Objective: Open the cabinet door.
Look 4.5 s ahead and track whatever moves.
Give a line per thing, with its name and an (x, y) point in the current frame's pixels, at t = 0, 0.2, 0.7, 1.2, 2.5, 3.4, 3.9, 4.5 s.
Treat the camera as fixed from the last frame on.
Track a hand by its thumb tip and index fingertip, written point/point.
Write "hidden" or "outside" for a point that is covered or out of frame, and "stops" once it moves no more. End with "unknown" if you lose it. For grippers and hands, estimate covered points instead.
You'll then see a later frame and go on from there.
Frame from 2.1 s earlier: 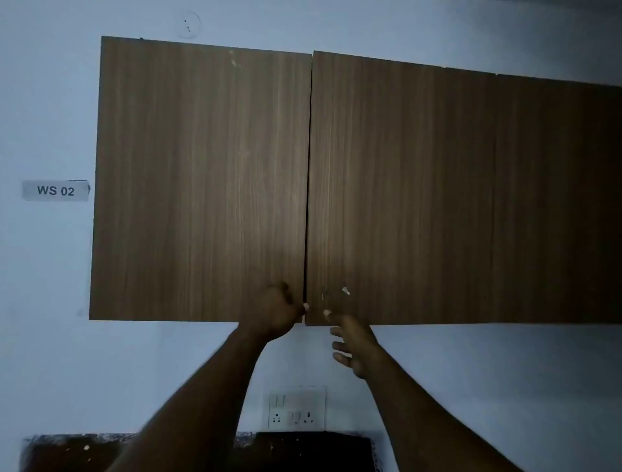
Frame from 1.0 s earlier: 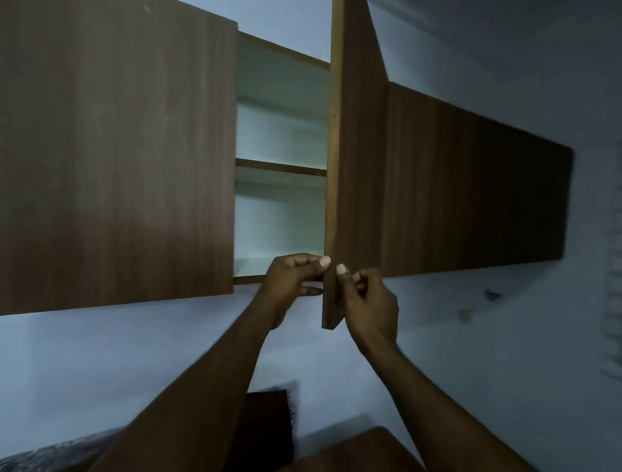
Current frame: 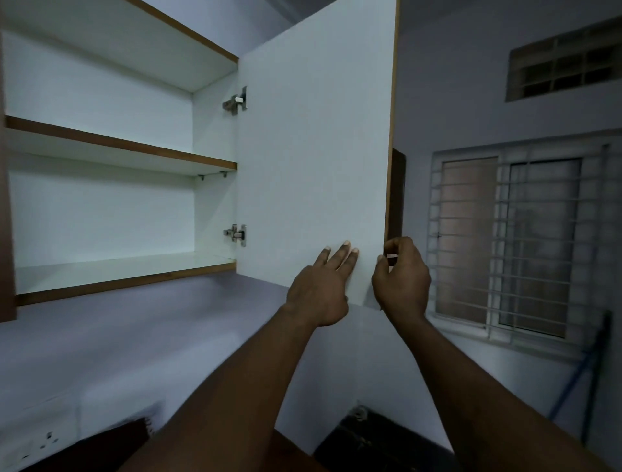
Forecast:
wooden cabinet door (right-hinged): (316, 151) (317, 156) (316, 159) (318, 174) stops
wooden cabinet door (left-hinged): (6, 224) (6, 224) (6, 224) (6, 224) outside hidden hidden hidden
left hand: (346, 294)/(354, 245) (346, 293)/(357, 247) (340, 291)/(352, 246) (196, 291)/(206, 258) outside unknown
right hand: (383, 257)/(388, 247) (388, 258)/(393, 248) (377, 256)/(384, 245) (235, 277)/(235, 270) (1, 275)/(3, 302) unknown

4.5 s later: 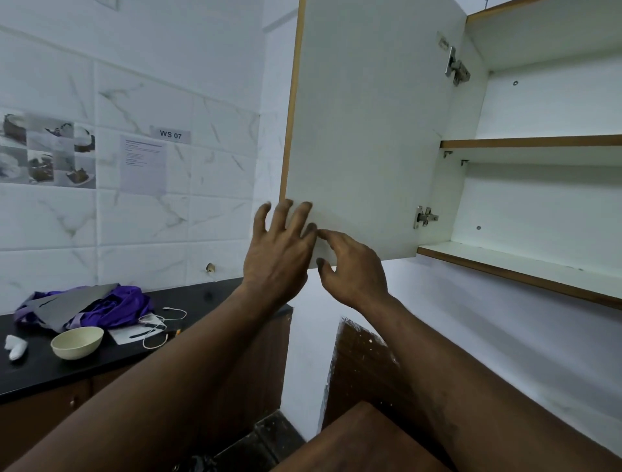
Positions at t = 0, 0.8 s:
left hand: (293, 258)/(303, 229) (530, 407)/(524, 364)
right hand: (318, 261)/(320, 232) (545, 401)/(556, 374)

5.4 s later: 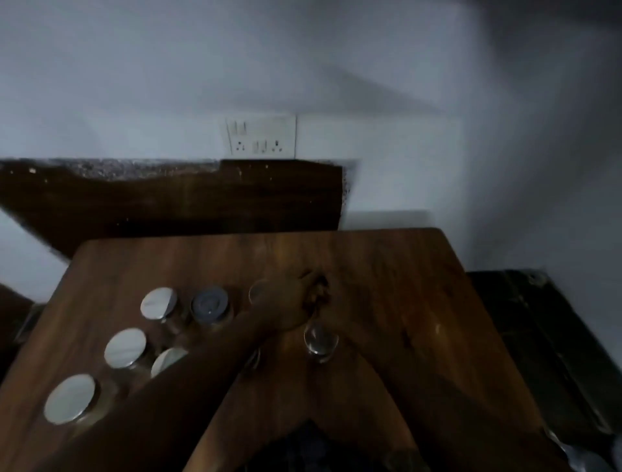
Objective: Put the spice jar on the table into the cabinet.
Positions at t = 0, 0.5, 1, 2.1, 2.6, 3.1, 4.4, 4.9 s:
steel-lidded jar with a thin layer of dark seeds: (321, 343) (327, 296) (337, 229) outside stops
grey-lidded jar of dark spice: (251, 358) (251, 358) (251, 358) hidden hidden hidden (243, 355) (244, 330)

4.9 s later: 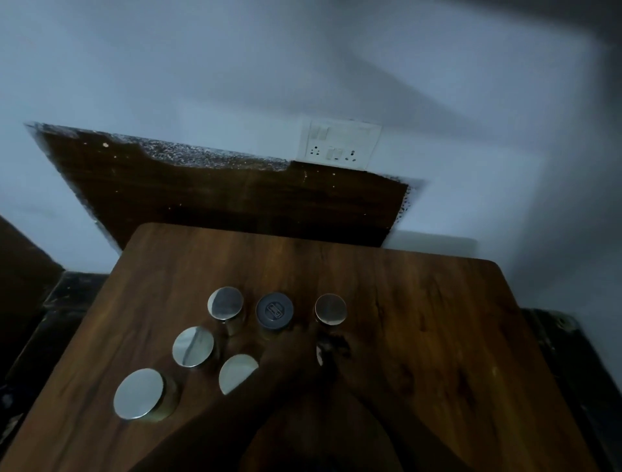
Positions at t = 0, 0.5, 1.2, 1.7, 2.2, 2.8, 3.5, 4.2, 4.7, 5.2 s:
grey-lidded jar of dark spice: (328, 350) (440, 206) outside outside outside outside stops
steel-lidded jar of orange powder: (239, 376) (239, 376) (239, 376) (239, 376) (239, 376) (239, 376) (239, 376) (256, 351) (342, 176) outside
left hand: (327, 348)/(317, 322) (462, 180)/(420, 166) outside outside outside outside (280, 313)/(281, 304) (269, 357)/(248, 324) (336, 181)/(326, 163) outside
right hand: (327, 349)/(325, 335) (402, 241)/(441, 185) outside outside outside outside (286, 303)/(281, 297) (259, 380)/(252, 336) (338, 188)/(360, 138) outside

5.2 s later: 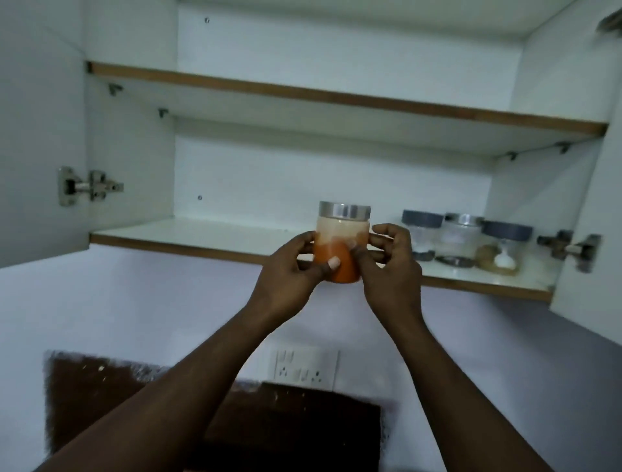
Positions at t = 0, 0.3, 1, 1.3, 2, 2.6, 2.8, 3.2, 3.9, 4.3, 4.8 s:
steel-lidded jar of orange powder: (341, 242) (374, 215) (379, 227) (374, 225) stops
steel-lidded jar of dark whole spice: hidden hidden hidden hidden hidden outside outside (307, 223) (340, 223) stops
left hand: (338, 258)/(322, 234) (381, 233)/(365, 230) (370, 250)/(361, 242) (369, 241)/(356, 230) outside outside outside/(162, 425) (305, 224)/(289, 201) (342, 217)/(327, 211) (316, 245)/(320, 235) outside
right hand: (352, 239)/(370, 228) (388, 216)/(388, 216) (379, 244)/(391, 238) (390, 235)/(391, 233) outside outside outside/(171, 453) (306, 229)/(336, 214) (340, 220)/(362, 217) (323, 252)/(319, 247) outside

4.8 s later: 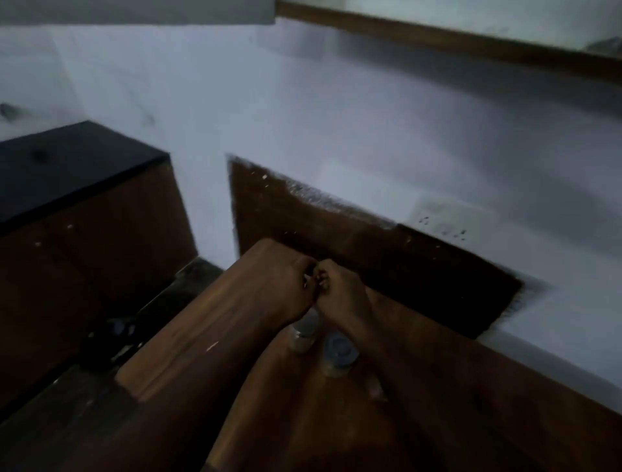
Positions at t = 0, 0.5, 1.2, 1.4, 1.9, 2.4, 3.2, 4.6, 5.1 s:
steel-lidded jar of green seeds: hidden (234, 363) (293, 253) (376, 147) outside outside outside hidden outside
steel-lidded jar with white label: (377, 387) (377, 387) hidden hidden hidden hidden hidden (404, 377) hidden
left hand: (319, 276)/(314, 273) (236, 377)/(230, 338) (301, 252)/(280, 206) (363, 146)/(360, 126) outside outside (540, 12)/(521, 3) (403, 392)/(401, 348) unknown
right hand: (314, 284)/(312, 274) (231, 383)/(233, 359) (274, 269)/(304, 231) (366, 152)/(406, 112) outside outside (570, 3)/outside unknown

